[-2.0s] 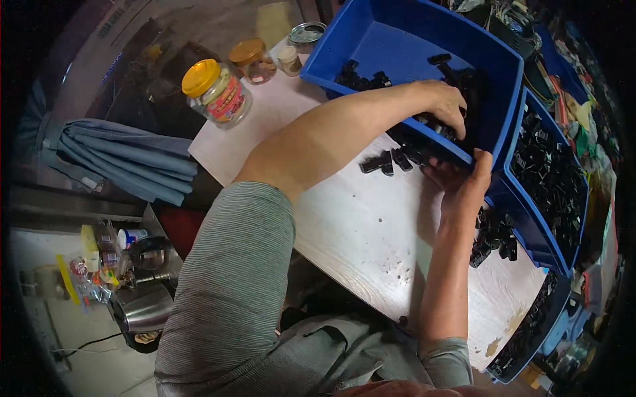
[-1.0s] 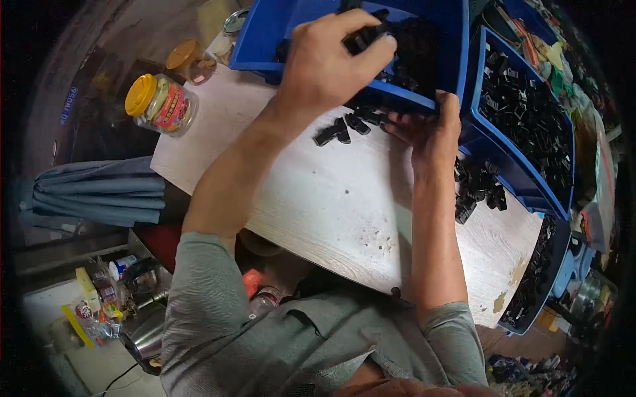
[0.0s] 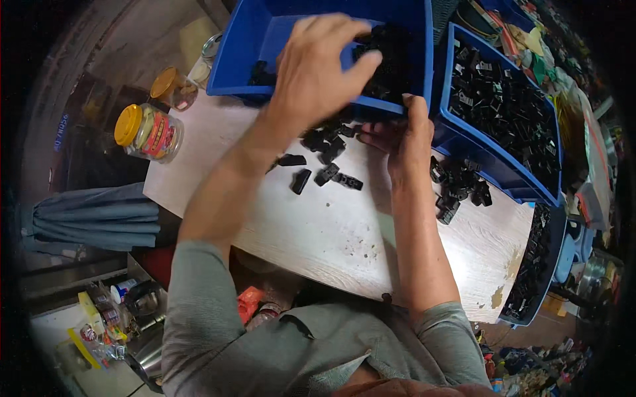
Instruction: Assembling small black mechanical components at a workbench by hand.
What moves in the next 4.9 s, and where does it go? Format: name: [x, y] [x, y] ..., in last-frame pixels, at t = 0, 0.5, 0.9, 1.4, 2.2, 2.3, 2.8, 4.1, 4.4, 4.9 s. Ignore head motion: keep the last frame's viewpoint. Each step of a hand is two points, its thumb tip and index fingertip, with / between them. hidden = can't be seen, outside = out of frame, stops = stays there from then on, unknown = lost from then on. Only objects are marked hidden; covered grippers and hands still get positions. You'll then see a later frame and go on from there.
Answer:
handful of black plastic parts: hidden hidden hidden hidden [387, 62] [380, 53] [318, 72] [307, 142] stops
left hand: [372, 61]/[367, 31] [402, 50]/[400, 30] [401, 97]/[384, 74] [396, 100]/[393, 74] [388, 84]/[392, 65] [385, 78]/[386, 60] [345, 85]/[341, 60] [346, 72]/[314, 66] [379, 67]/[352, 67] [377, 99]/[366, 77]

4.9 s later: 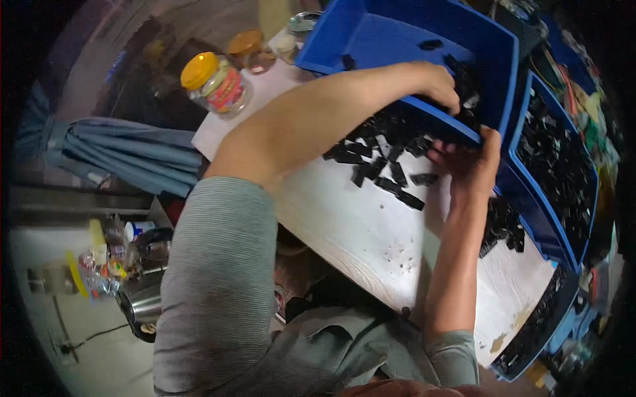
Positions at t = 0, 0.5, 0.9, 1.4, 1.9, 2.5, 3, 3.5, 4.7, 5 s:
handful of black plastic parts: hidden hidden [451, 60] [399, 141] [401, 158] [401, 158] [401, 158] [401, 158] [401, 158] hidden
handful of black plastic parts: hidden hidden hidden hidden hidden hidden hidden hidden [448, 56] [395, 140]
left hand: [450, 121]/[442, 97] [448, 112]/[445, 96] [462, 82]/[453, 68] [411, 161]/[421, 136] [431, 117]/[431, 82] [479, 123]/[465, 96] [476, 134]/[469, 93] [464, 127]/[475, 107] [453, 68]/[455, 53] [405, 142]/[418, 127]

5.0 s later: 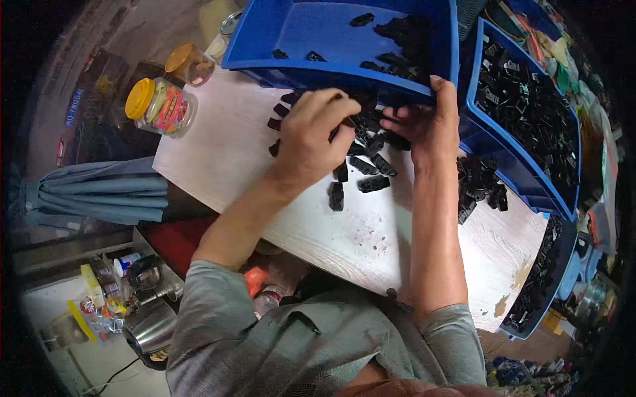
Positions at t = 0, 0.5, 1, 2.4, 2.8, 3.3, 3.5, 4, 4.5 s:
blue plastic bin: [346, 38] [346, 33] [347, 32] [332, 33] [342, 37] [345, 44] [342, 48] [338, 59] [340, 57]
handful of black plastic parts: [343, 119] [312, 120] [312, 120] hidden hidden hidden hidden hidden hidden
handful of black plastic parts: hidden hidden hidden hidden hidden [335, 83] [333, 120] [335, 118] [330, 130]
left hand: [349, 118]/[357, 100] [309, 43]/[292, 24] [392, 65]/[362, 64] [439, 90]/[417, 79] [427, 80]/[409, 69] [358, 91]/[348, 71] [352, 120]/[347, 105] [355, 107]/[350, 89] [336, 104]/[339, 90]
right hand: [435, 76]/[412, 89] [434, 76]/[409, 91] [436, 77]/[408, 91] [439, 79]/[418, 87] [437, 76]/[415, 87] [435, 74]/[414, 84] [436, 74]/[415, 86] [438, 67]/[417, 77] [436, 78]/[421, 89]

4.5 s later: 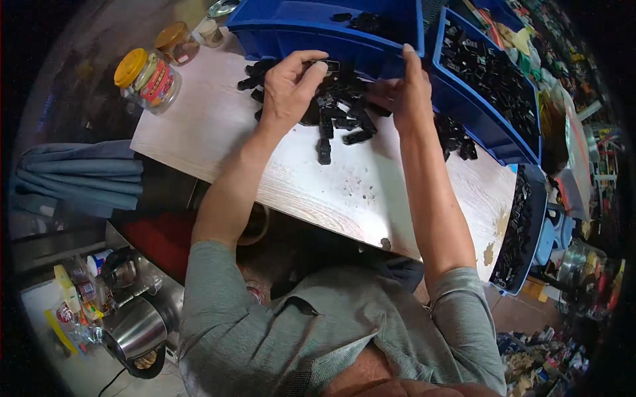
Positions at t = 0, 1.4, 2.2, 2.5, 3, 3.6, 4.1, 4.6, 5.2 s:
blue plastic bin: [330, 28] [335, 55] stops
black plastic lever piece: [357, 137] [386, 159] [432, 184] [434, 187] [431, 184] hidden hidden hidden hidden
black plastic housing piece: hidden [439, 164] [433, 182] [435, 188] [434, 184] hidden hidden hidden hidden
black plastic lever piece: [324, 151] [324, 151] [324, 151] [324, 151] [324, 151] [350, 158] [362, 150] [364, 157] [421, 171]
black plastic housing piece: hidden [438, 150] [438, 150] [438, 150] [438, 150] [438, 150] [437, 153] [425, 162] [423, 170]
left hand: [323, 68]/[325, 58] [374, 162]/[383, 150] [421, 180]/[432, 172] [426, 181]/[439, 178] [410, 186]/[420, 175] [344, 160]/[347, 144] [351, 149]/[343, 148] [354, 158]/[359, 148] [410, 166]/[417, 158]
right hand: [406, 49]/[392, 62] [442, 167]/[447, 165] [425, 188]/[430, 175] [425, 187]/[430, 175] [428, 191]/[433, 182] [488, 178]/[492, 175] [435, 148]/[440, 150] [429, 168]/[436, 154] [416, 172]/[421, 155]

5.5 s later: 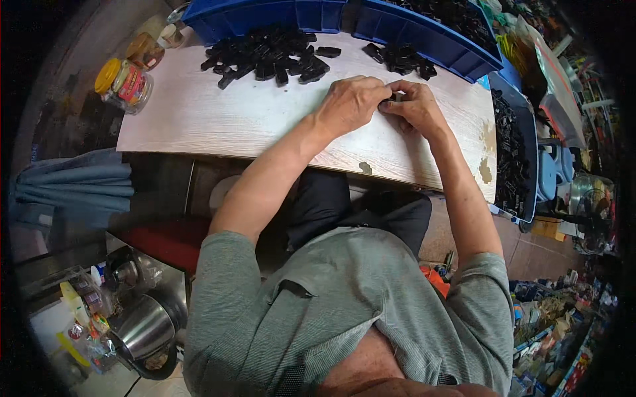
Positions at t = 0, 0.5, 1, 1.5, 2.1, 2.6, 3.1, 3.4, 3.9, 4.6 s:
black plastic lever piece: [311, 75] [311, 75] [329, 82] [333, 87] [398, 109] [402, 111] [399, 109] [428, 99] hidden hidden
black plastic housing piece: hidden [426, 71] [426, 71] [431, 69] [402, 112] [405, 114] [403, 113] [432, 104] hidden hidden
black plastic housing piece: hidden hidden hidden hidden [428, 69] [428, 69] [428, 69] [428, 69] [428, 69] [416, 89]
left hand: [376, 96]/[389, 90] [369, 103]/[380, 92] [320, 90]/[327, 82] [324, 94]/[332, 79] [387, 108]/[399, 100] [382, 115]/[399, 105] [379, 113]/[394, 102] [304, 78]/[318, 64] [330, 91]/[341, 80] [372, 100]/[381, 87]
right hand: [383, 104]/[385, 93] [381, 108]/[385, 96] [460, 84]/[471, 85] [426, 74]/[437, 68] [391, 117]/[394, 108] [390, 119]/[394, 109] [388, 117]/[392, 106] [432, 105]/[434, 104] [453, 83]/[460, 90] [425, 87]/[424, 101]

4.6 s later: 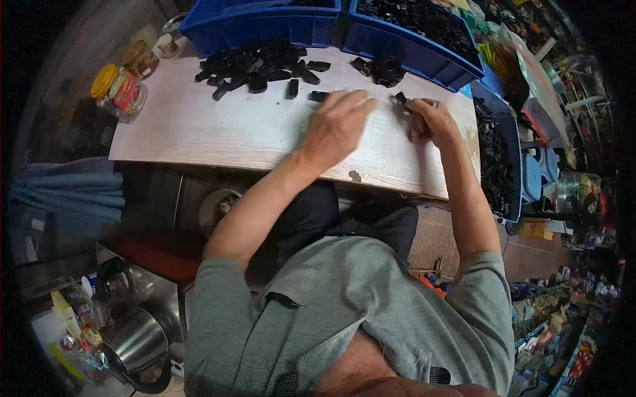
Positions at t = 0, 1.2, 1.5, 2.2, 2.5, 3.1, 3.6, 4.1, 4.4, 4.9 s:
black plastic lever piece: [293, 88] [304, 96] [361, 113] [377, 125] [376, 125] hidden hidden hidden hidden hidden
black plastic housing piece: [401, 100] [369, 118] [368, 122] [381, 127] [380, 126] hidden hidden hidden hidden hidden
black plastic lever piece: [319, 96] [319, 96] [319, 96] [319, 96] [319, 96] [332, 103] [342, 107] [340, 105] [346, 105] [389, 112]
black plastic housing piece: hidden hidden hidden hidden hidden hidden [385, 83] [389, 98] [391, 101] [393, 114]
left hand: [360, 112]/[368, 99] [294, 99]/[301, 90] [346, 114]/[354, 105] [361, 128]/[376, 118] [358, 130]/[372, 120] [321, 106]/[328, 96] [331, 114]/[337, 101] [330, 111]/[334, 101] [339, 110]/[341, 98] [378, 110]/[390, 104]
right hand: [410, 98]/[409, 111] [369, 126]/[372, 114] [367, 131]/[370, 120] [368, 133]/[370, 123] [367, 134]/[369, 122] [451, 104]/[455, 103] [386, 87]/[394, 77] [389, 103]/[396, 101] [392, 107]/[401, 98] [385, 118]/[387, 109]

